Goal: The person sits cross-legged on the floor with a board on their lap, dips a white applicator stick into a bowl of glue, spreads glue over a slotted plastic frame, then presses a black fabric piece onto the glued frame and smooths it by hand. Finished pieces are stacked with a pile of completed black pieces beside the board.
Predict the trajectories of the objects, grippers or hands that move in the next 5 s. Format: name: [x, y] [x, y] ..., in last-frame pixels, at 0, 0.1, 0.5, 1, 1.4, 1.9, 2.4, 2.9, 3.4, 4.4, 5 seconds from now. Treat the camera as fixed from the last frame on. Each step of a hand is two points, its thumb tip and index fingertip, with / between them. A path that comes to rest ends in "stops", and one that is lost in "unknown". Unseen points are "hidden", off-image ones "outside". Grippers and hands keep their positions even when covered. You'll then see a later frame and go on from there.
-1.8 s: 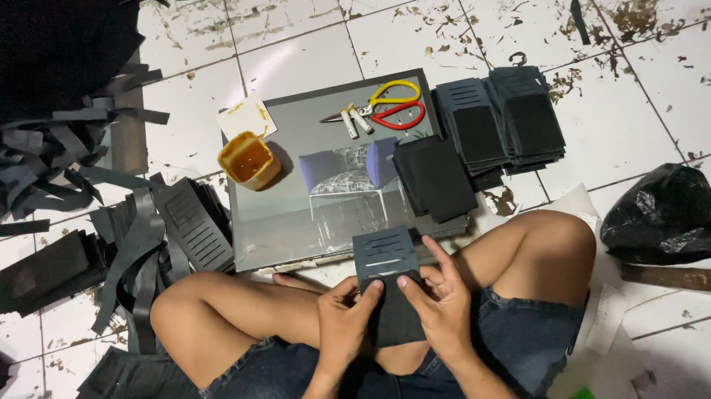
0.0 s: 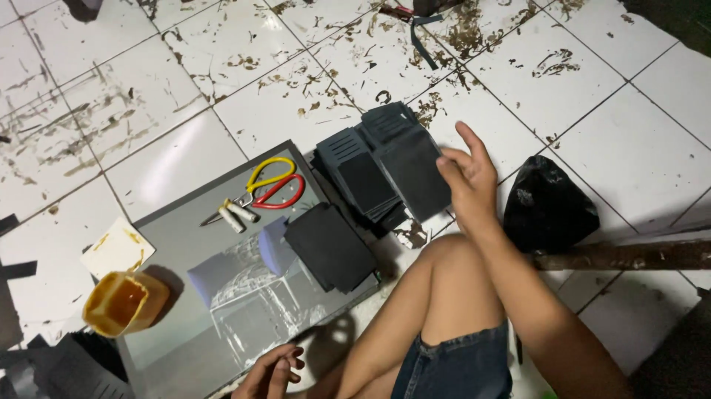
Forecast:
slotted panel with clear window: [94, 375] [94, 375] [94, 375] [94, 375] [94, 375] [94, 375] [94, 375] [82, 365] outside [221, 293] [236, 299]
right hand: [442, 166]/[458, 127] [438, 152]/[454, 115] [434, 158]/[447, 126] [380, 305]/[378, 295] [308, 347]/[331, 369] [280, 370]/[298, 393] outside/[102, 385] [124, 360]/[112, 351] outside [265, 316]/[252, 290] [265, 286]/[260, 266]

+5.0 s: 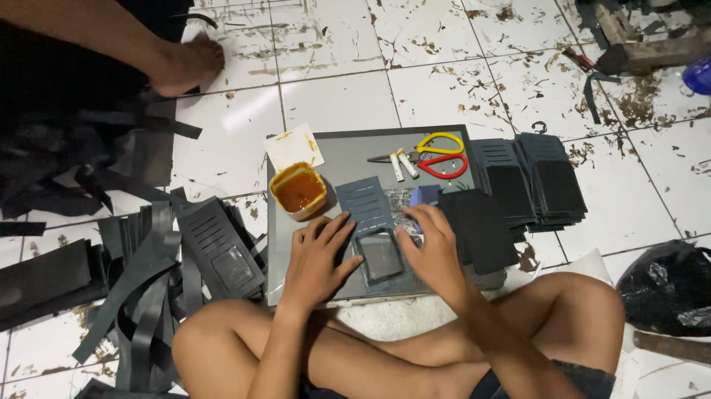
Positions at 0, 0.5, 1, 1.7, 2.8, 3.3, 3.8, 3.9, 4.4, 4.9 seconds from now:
slotted panel with clear window: [372, 231] [373, 231] [373, 229] [376, 229] [383, 251] [382, 243] [386, 238] stops
white applicator stick: [397, 167] [397, 167] [397, 167] hidden [300, 185] [293, 190] [318, 201] [332, 195] [427, 221] [411, 220]
white applicator stick: [408, 165] [389, 167] [418, 144] [413, 145] [419, 150] stops
left hand: [361, 258]/[355, 227] [363, 261]/[357, 225] [363, 255]/[356, 224] [360, 250]/[359, 223] [365, 249]/[356, 230] [361, 246]/[354, 230] [364, 243]/[356, 220] [364, 246]/[358, 217] [370, 251]/[362, 219] [369, 251]/[362, 219]
right hand: [397, 231]/[401, 211] [399, 180]/[392, 168] [427, 152]/[431, 143] [427, 144]/[428, 144] [308, 186]/[302, 177] [298, 172]/[303, 175] [327, 184]/[325, 191] [347, 176]/[340, 186] [439, 224]/[440, 212] [413, 223]/[414, 217]

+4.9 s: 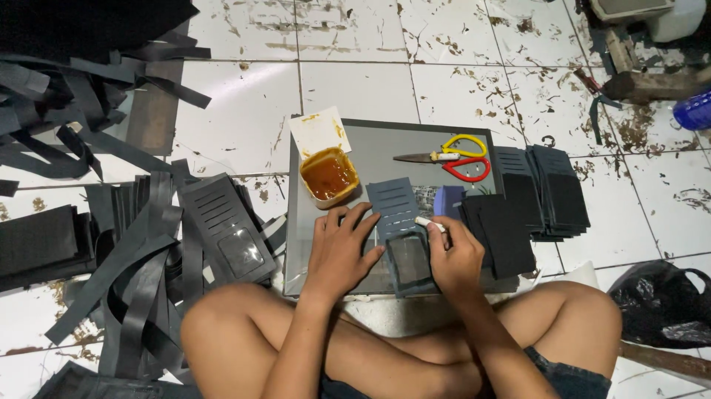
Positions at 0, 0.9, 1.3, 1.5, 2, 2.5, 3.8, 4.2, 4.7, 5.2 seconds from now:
slotted panel with clear window: [402, 236] [399, 230] [401, 232] [401, 231] [398, 231] [382, 249] [400, 234] [400, 234] [399, 235] [401, 246]
white applicator stick: [430, 224] [393, 233] [394, 260] [402, 283] [408, 214] [317, 179] [418, 215] [427, 250] [460, 273] [343, 178]
left hand: [382, 250]/[378, 217] [367, 242]/[378, 217] [362, 239]/[377, 215] [362, 238]/[377, 215] [372, 231]/[373, 214] stops
right hand: [429, 226]/[431, 221] [395, 232]/[390, 228] [395, 257]/[394, 254] [405, 285]/[407, 286] [416, 224]/[417, 208] [319, 168]/[322, 165] [424, 212]/[419, 208] [429, 240]/[428, 243] [472, 271]/[467, 267] [347, 178]/[344, 172]

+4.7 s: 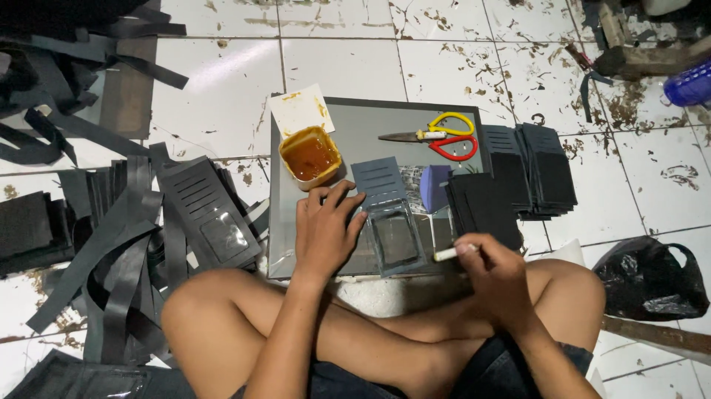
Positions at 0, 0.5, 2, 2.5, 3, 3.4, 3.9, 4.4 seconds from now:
white applicator stick: [451, 253] [318, 156] [442, 269] [404, 273] [416, 262] [416, 263] [405, 268] [414, 265]
right hand: [463, 251]/[458, 247] [332, 158]/[330, 152] [454, 273]/[452, 269] [404, 283]/[405, 277] [421, 266]/[422, 263] [420, 266]/[421, 264] [404, 272]/[405, 269] [416, 278]/[420, 269]

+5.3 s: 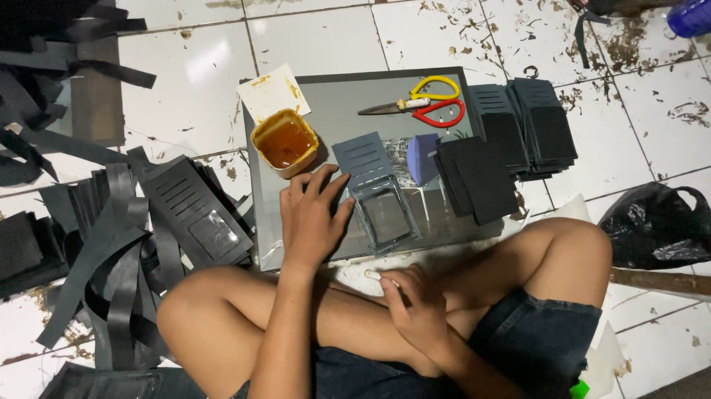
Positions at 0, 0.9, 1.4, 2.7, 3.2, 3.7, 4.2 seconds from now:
slotted panel with clear window: [375, 193] [376, 196] [377, 194] [355, 191] stops
white applicator stick: [379, 277] [402, 117] [399, 120] [381, 120] stops
black fabric piece: hidden hidden hidden [463, 227] [445, 257] [427, 241] [418, 263]
black fabric piece: [484, 183] [484, 183] [484, 183] [463, 225] [444, 257] [449, 225] [474, 182]
left hand: [353, 201]/[347, 176] [341, 197]/[353, 176] [338, 192]/[347, 169] [476, 249]/[472, 237] [442, 249]/[441, 247] [418, 253]/[418, 251] [407, 278]/[405, 276]
right hand: [384, 285]/[384, 274] [404, 127]/[407, 119] [399, 130]/[404, 121] [472, 247]/[457, 234] [454, 254]/[434, 243] [471, 234]/[461, 228] [467, 234]/[462, 219]

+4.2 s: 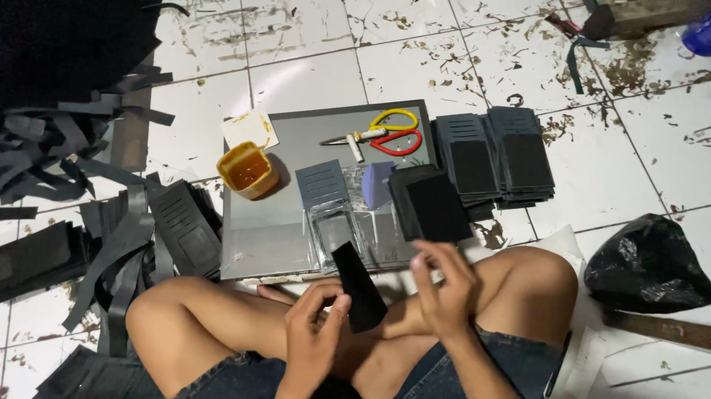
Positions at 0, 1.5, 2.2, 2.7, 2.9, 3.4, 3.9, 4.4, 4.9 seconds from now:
black fabric piece: [359, 287] [337, 238] stops
left hand: [345, 301]/[345, 299] [314, 235]/[310, 241] [314, 234]/[308, 239] [314, 232]/[306, 221] [311, 231]/[304, 213] [310, 228]/[305, 211] [305, 229]/[307, 211] [309, 235]/[313, 213] [307, 235]/[324, 220]
right hand: [414, 261]/[414, 246] [353, 226]/[359, 230] [353, 224]/[362, 228] [353, 223]/[362, 228] [355, 221]/[366, 227] [357, 221]/[368, 227] [359, 221]/[372, 218] [338, 226]/[331, 202] [349, 226]/[346, 195]

